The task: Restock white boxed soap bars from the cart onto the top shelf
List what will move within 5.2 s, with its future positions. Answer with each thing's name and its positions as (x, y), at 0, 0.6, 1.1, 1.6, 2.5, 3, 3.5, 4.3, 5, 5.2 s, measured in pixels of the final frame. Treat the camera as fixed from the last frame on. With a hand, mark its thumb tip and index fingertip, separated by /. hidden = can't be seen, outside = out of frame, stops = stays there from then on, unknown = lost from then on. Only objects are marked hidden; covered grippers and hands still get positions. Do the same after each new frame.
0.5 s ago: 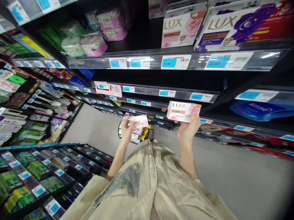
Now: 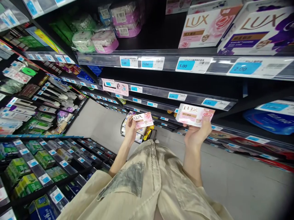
pink and white LUX soap box: (143, 120) (131, 128) (131, 132) (125, 124) (149, 23) (163, 15) hidden hidden hidden hidden
pink and white LUX soap box: (195, 116) (193, 114) (191, 116) (185, 118) (206, 128) (203, 129) (200, 132) (201, 130) (188, 129) (176, 125)
left hand: (135, 120)/(135, 115) (135, 123)/(136, 118) (135, 124)/(138, 124) (128, 115)/(128, 112) (139, 7)/(131, 5) (156, 27)/(161, 15) outside unknown
right hand: (205, 115)/(198, 112) (202, 113)/(196, 111) (200, 115)/(195, 113) (196, 115)/(189, 114) (223, 132)/(206, 126) (218, 133)/(202, 129) (215, 136)/(199, 136) (211, 133)/(199, 132) (199, 130)/(188, 130) (184, 126)/(176, 129)

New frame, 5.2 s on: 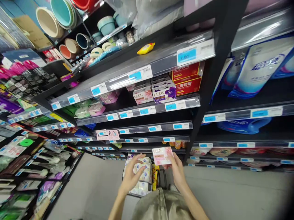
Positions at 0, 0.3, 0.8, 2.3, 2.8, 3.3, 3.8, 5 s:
pink and white LUX soap box: (163, 156) (147, 161) (152, 162) (150, 163) (145, 165) (135, 174) (131, 176) (132, 178)
left hand: (142, 167)/(142, 155) (147, 171)/(138, 156) (151, 171)/(141, 155) (151, 170)/(142, 154) (149, 174)/(140, 158) (138, 185)/(131, 166) (132, 186)/(132, 164) (133, 188)/(133, 165)
right hand: (167, 154)/(166, 159) (151, 161)/(150, 162) (155, 159)/(153, 160) (153, 160)/(154, 163) (148, 176)/(149, 165) (146, 177)/(148, 172) (141, 178)/(144, 175) (143, 181)/(146, 178)

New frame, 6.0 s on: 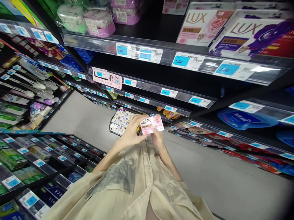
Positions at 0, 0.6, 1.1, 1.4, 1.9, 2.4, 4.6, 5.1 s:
pink and white LUX soap box: (152, 124) (150, 123) (141, 92) outside (153, 6) (174, 5) (170, 4) (170, 4)
left hand: (150, 133)/(150, 117) (144, 122)/(144, 117) (134, 96)/(131, 90) (137, 19)/(130, 3) (161, 8)/outside (169, 7)/(169, 5) unknown
right hand: (152, 128)/(150, 119) (150, 126)/(146, 126) (153, 124)/(151, 120) (156, 131)/(153, 128) (158, 129)/(156, 126) (160, 129)/(158, 126) (144, 130)/(143, 131) (131, 131)/(132, 132)

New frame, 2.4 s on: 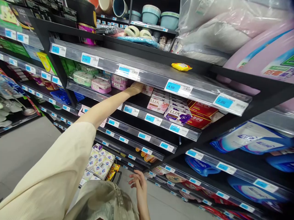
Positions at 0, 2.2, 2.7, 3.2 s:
right hand: (136, 175)/(135, 172) (119, 178)/(117, 178) (102, 178)/(104, 180) (101, 172)/(103, 171)

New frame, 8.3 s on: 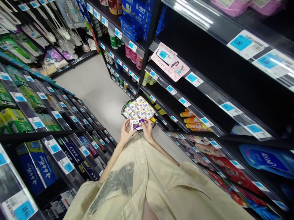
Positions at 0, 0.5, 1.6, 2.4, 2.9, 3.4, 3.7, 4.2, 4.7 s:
purple and white LUX soap box: (137, 125) (141, 128) (138, 130) (138, 129) (133, 127) (128, 130) (126, 128) (145, 123) (175, 117)
left hand: (137, 130)/(130, 119) (144, 133)/(141, 121) (137, 133)/(129, 122) (138, 131)/(132, 120) (134, 131)/(130, 121) (130, 132)/(126, 124) (132, 131)/(125, 122) (148, 129)/(137, 115) (171, 121)/(164, 110)
right hand: (142, 122)/(143, 120) (146, 123)/(135, 123) (147, 124)/(130, 124) (146, 123)/(134, 124) (140, 121)/(132, 123) (128, 127)/(128, 121) (133, 121)/(132, 121) (150, 117)/(149, 117) (180, 112)/(178, 112)

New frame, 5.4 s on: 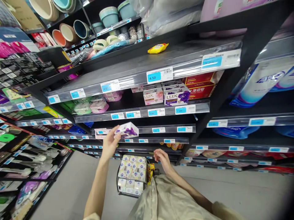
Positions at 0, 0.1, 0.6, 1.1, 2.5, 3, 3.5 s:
purple and white LUX soap box: (127, 130) (123, 123) (128, 98) (138, 93) (126, 101) hidden hidden
left hand: (120, 134)/(119, 127) (117, 128)/(115, 120) (123, 99)/(123, 93) (135, 93)/(134, 89) (130, 137)/(130, 139) unknown
right hand: (156, 152)/(154, 154) (156, 152)/(155, 154) (160, 151)/(159, 152) (165, 150)/(164, 150) (157, 159)/(159, 158) (151, 178)/(153, 173) (150, 191)/(153, 189)

